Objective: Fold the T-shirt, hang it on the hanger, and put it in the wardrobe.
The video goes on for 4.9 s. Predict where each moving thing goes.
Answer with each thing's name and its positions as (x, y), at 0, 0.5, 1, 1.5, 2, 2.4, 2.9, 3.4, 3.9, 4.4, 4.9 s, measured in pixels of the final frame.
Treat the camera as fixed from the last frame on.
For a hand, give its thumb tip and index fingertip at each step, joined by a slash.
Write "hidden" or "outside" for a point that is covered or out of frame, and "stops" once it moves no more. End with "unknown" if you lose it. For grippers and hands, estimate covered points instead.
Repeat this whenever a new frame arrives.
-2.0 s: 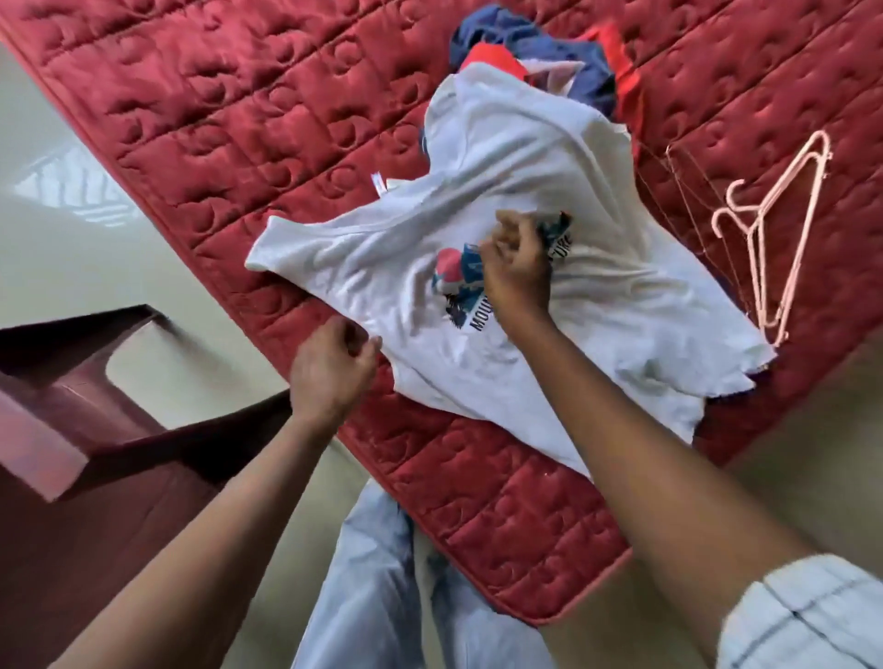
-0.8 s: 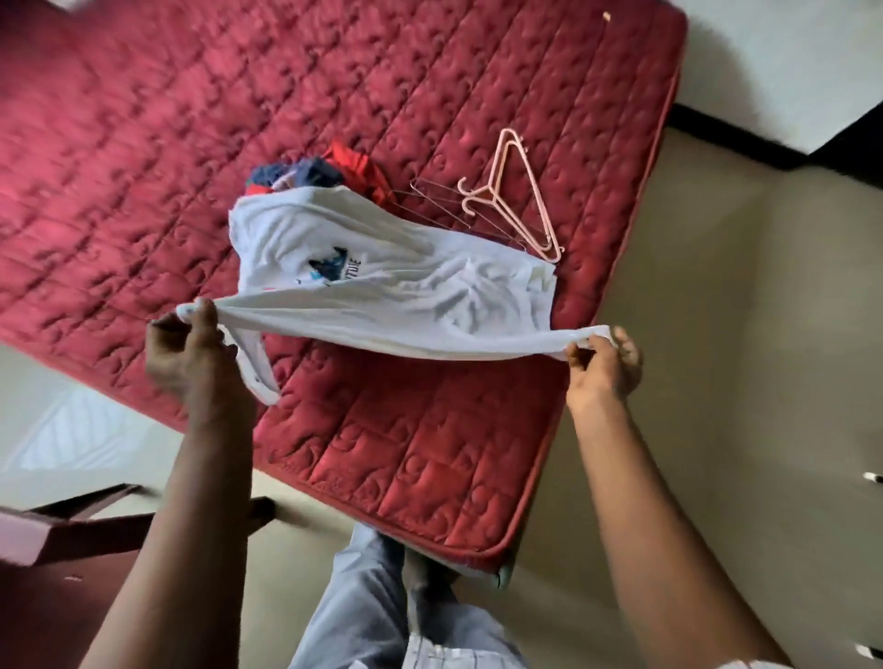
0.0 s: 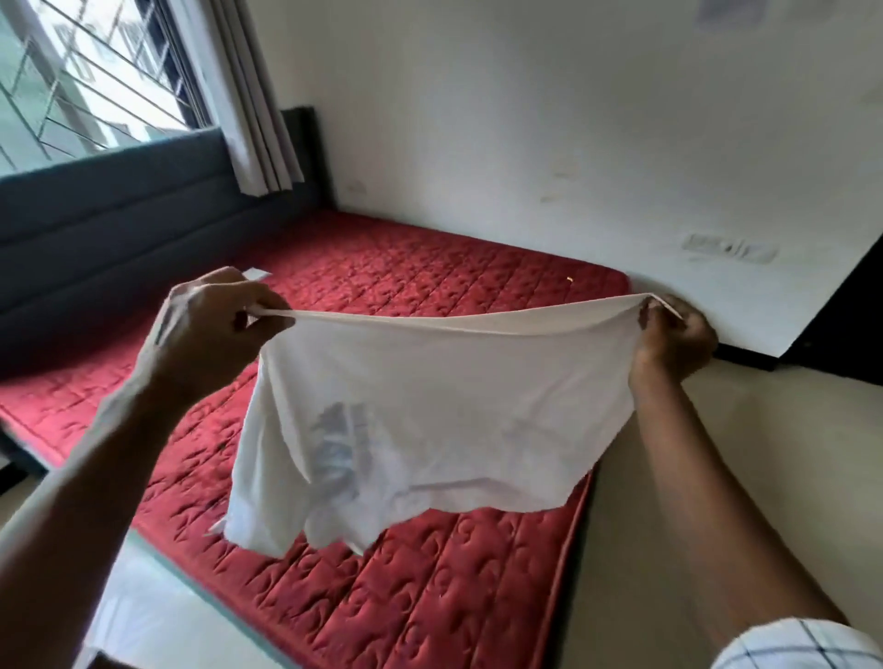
white sleeveless T-shirt with mountain print: (421, 414) (480, 497) (463, 486) (426, 467) (412, 468) (430, 501) (425, 500) (407, 490) (406, 496) (411, 495) (414, 479)
left hand: (286, 320)/(287, 311) (385, 425)/(352, 423) (299, 370)/(295, 387) (283, 369)/(277, 378) (280, 385)/(279, 392) (290, 429)/(291, 415) (283, 435)/(281, 434) (273, 418)/(276, 419) (441, 592)/(439, 574) (446, 573)/(445, 572) (435, 528)/(430, 518)
right hand: (658, 307)/(660, 301) (711, 357)/(712, 364) (622, 412)/(624, 413) (622, 379)/(629, 387) (655, 364)/(640, 372) (630, 385)/(636, 396) (619, 415)/(618, 413) (513, 384)/(507, 373) (515, 566)/(524, 577) (478, 565)/(472, 577) (518, 501)/(520, 477)

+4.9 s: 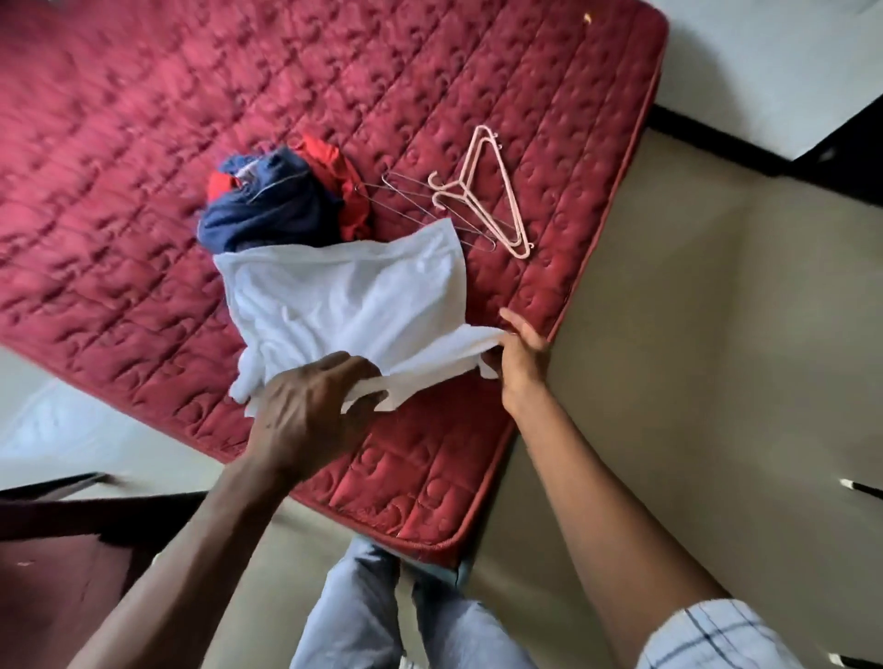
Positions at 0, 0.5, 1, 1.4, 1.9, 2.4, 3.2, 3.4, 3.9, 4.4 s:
white sleeveless T-shirt with mountain print: (359, 314) (396, 350) (366, 367) (297, 318) (308, 324) (357, 313) (407, 284) (418, 287) (340, 253) (311, 243)
left hand: (386, 393)/(379, 380) (420, 267)/(409, 229) (169, 213)/(154, 218) (65, 145)/(63, 144) (118, 156)/(93, 181) (127, 164)/(121, 186) (106, 313)/(136, 296) (113, 295)/(136, 285) outside outside
right hand: (495, 341)/(500, 311) (534, 250)/(522, 260) (574, 203)/(593, 233) (535, 294)/(525, 283) (567, 155)/(567, 160) (620, 67)/(629, 46) (734, 31)/(737, 31) (742, 16)/(735, 21) (708, 44)/(701, 54) (658, 102)/(653, 122)

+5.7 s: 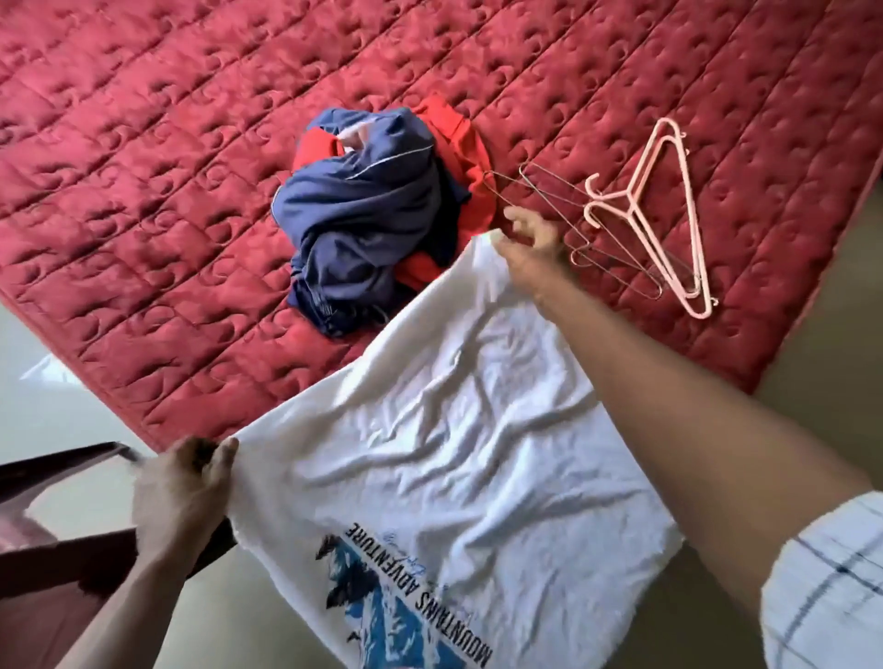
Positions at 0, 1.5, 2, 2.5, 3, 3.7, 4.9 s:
white sleeveless T-shirt with mountain print: (462, 490) (486, 442) (464, 451) (477, 499) (662, 664) hidden hidden
left hand: (230, 445)/(223, 458) (443, 261)/(442, 260) (384, 351)/(369, 356) (315, 467)/(282, 465) outside unknown
right hand: (493, 240)/(497, 225) (538, 287)/(530, 292) (492, 230)/(487, 229) (557, 242)/(543, 232) outside unknown

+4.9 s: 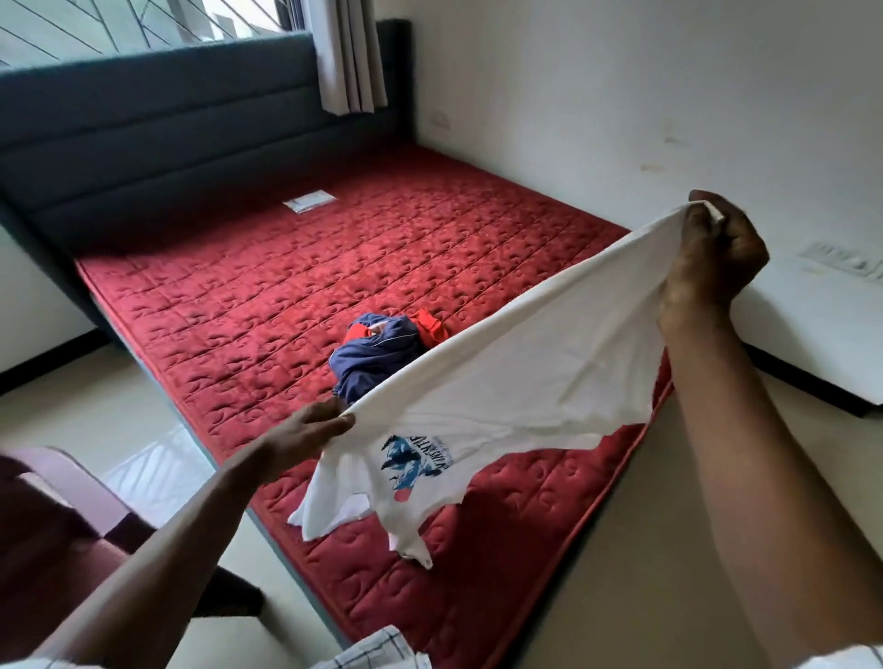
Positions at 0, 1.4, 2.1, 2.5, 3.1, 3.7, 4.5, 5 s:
white sleeveless T-shirt with mountain print: (504, 393) (457, 384) (425, 360) (307, 333) (356, 404) (438, 545) (401, 489) (392, 492)
left hand: (358, 425)/(348, 433) (259, 315)/(250, 318) (193, 258)/(184, 258) (125, 255)/(116, 257) (213, 508)/(204, 512) outside (310, 462)/(311, 461) (314, 460)/(314, 456)
right hand: (696, 219)/(686, 201) (730, 295)/(728, 296) (674, 236)/(667, 232) (476, 210)/(476, 209) (539, 364)/(534, 362) (634, 538)/(621, 538) (456, 413)/(454, 413) (436, 417)/(435, 416)

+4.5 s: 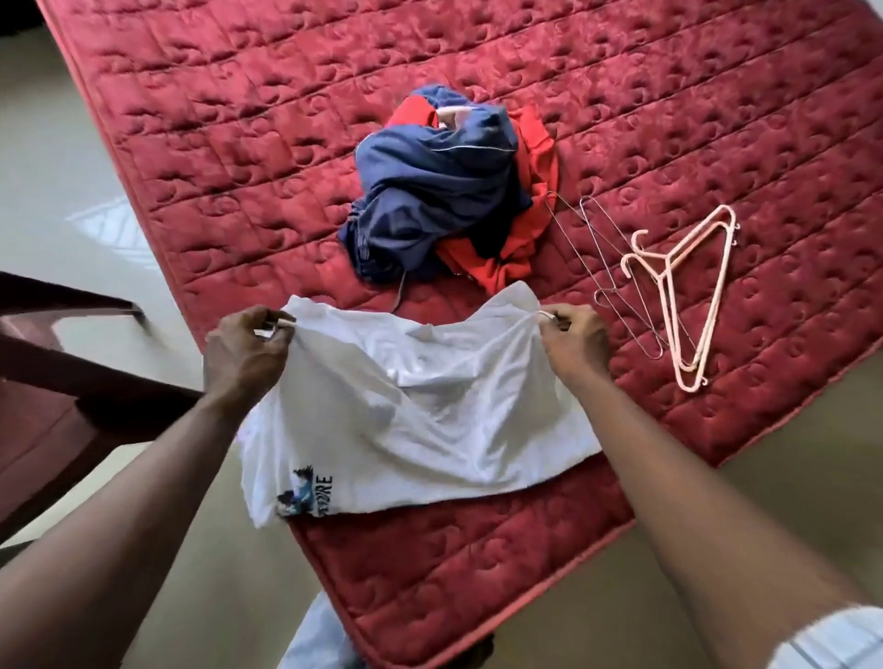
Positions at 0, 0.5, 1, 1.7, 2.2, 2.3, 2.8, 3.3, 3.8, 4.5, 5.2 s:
white sleeveless T-shirt with mountain print: (421, 414) (406, 397) (399, 392) (425, 454) outside outside outside (493, 471) (470, 449) stops
left hand: (289, 326)/(292, 321) (305, 309)/(306, 302) (283, 325)/(284, 318) (148, 406)/(160, 387) unknown
right hand: (543, 320)/(537, 316) (500, 303)/(498, 299) (525, 300)/(526, 294) (691, 401)/(697, 405) outside outside outside (667, 325)/(663, 307) (525, 501)/(533, 519) (521, 499)/(509, 505) (516, 515)/(524, 521)

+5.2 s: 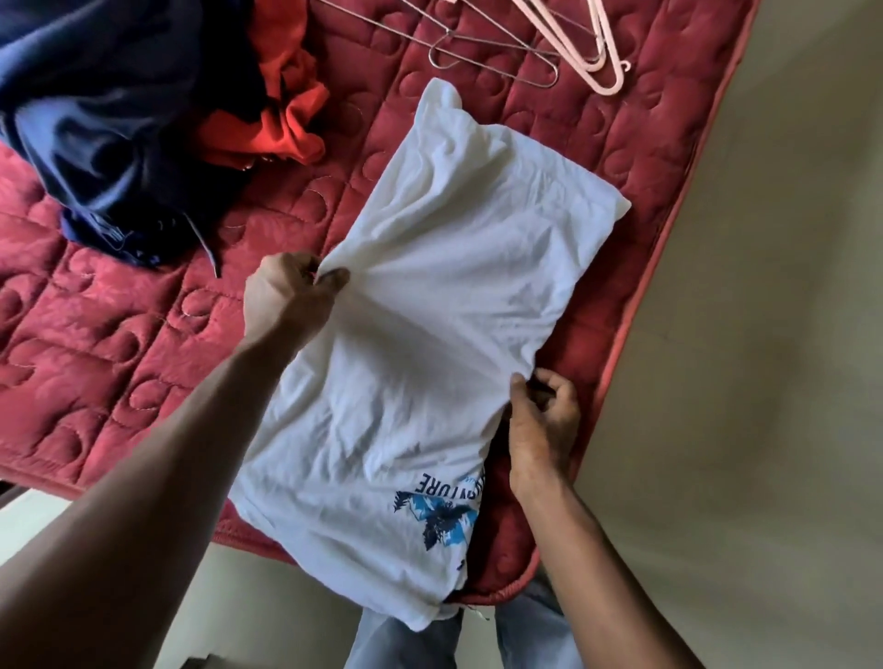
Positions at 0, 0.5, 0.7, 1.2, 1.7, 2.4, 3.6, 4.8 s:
white sleeveless T-shirt with mountain print: (421, 352) (414, 354) (422, 355) (443, 478) hidden hidden hidden hidden
left hand: (343, 270)/(318, 295) (353, 306)/(353, 307) (330, 291)/(322, 289) (143, 255)/(186, 346) unknown
right hand: (518, 376)/(531, 375) (485, 383)/(488, 408) (526, 386)/(516, 394) (669, 281)/(595, 298) unknown

